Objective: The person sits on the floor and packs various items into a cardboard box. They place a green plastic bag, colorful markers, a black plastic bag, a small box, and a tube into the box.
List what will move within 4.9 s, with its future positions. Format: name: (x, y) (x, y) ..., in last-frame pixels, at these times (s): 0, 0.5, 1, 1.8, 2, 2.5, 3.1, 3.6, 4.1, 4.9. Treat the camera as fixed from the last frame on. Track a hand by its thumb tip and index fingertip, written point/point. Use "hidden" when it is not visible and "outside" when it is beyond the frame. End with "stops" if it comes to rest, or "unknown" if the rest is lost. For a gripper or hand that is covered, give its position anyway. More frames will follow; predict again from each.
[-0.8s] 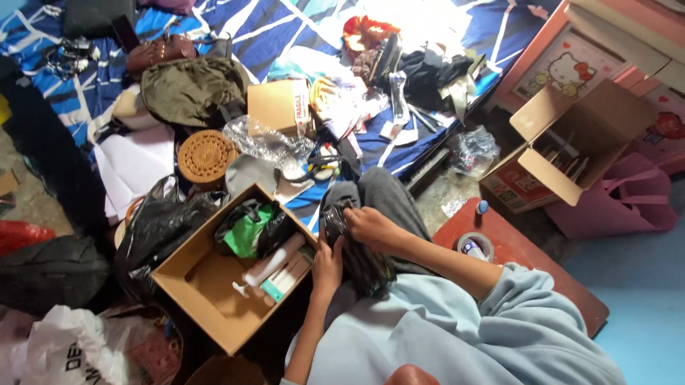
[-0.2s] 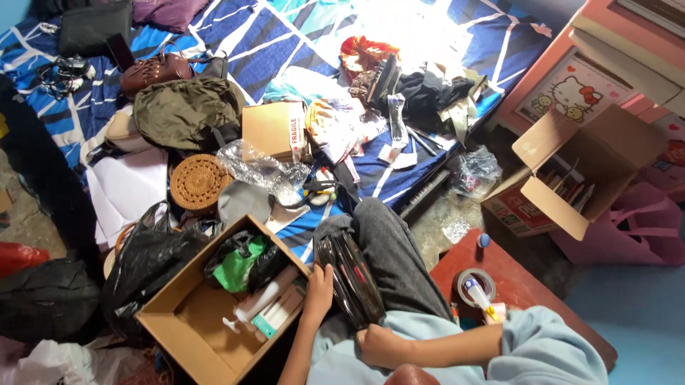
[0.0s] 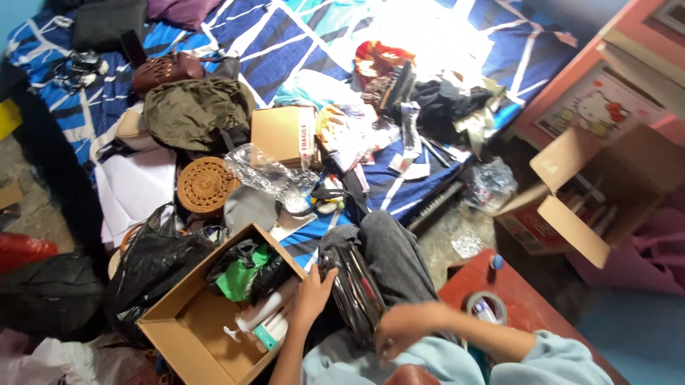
dark transparent zip pencil case: (353, 289) (364, 282) (364, 282) (364, 282) (364, 282) (364, 282) (364, 282) (364, 282) (364, 277) (361, 275)
blue pen: hidden hidden hidden hidden (317, 164) (332, 164) (338, 213) (361, 287) (372, 293) (396, 303)
bunch of white and dark pens: (433, 147) (433, 147) (433, 147) (424, 149) (427, 147) (441, 152) (443, 178) (383, 293) (385, 293) hidden
left hand: (332, 268)/(321, 266) (344, 188)/(344, 181) (339, 170)/(332, 159) (330, 172)/(327, 172) (328, 172)/(325, 171) (334, 167)/(333, 169) (335, 213)/(347, 213) (372, 299)/(374, 292) (379, 312)/(366, 284) (393, 343)/(389, 325)
right hand: (387, 366)/(386, 359) (363, 189)/(348, 183) (374, 178)/(371, 174) (430, 161)/(436, 157) (423, 157)/(434, 155) (438, 155)/(432, 160) (436, 182)/(428, 186) (394, 315)/(384, 318) (383, 329)/(388, 295) (403, 345)/(396, 330)

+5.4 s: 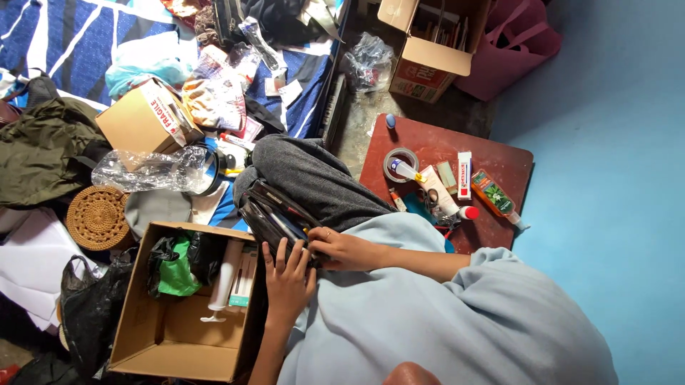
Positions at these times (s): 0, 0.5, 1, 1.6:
left hand: (312, 267)/(305, 249) (313, 267)/(310, 252) (331, 266)/(323, 253) (331, 266)/(325, 253)
right hand: (322, 266)/(312, 250) (367, 246)/(367, 239) (457, 269)/(459, 263) (462, 262)/(475, 250)

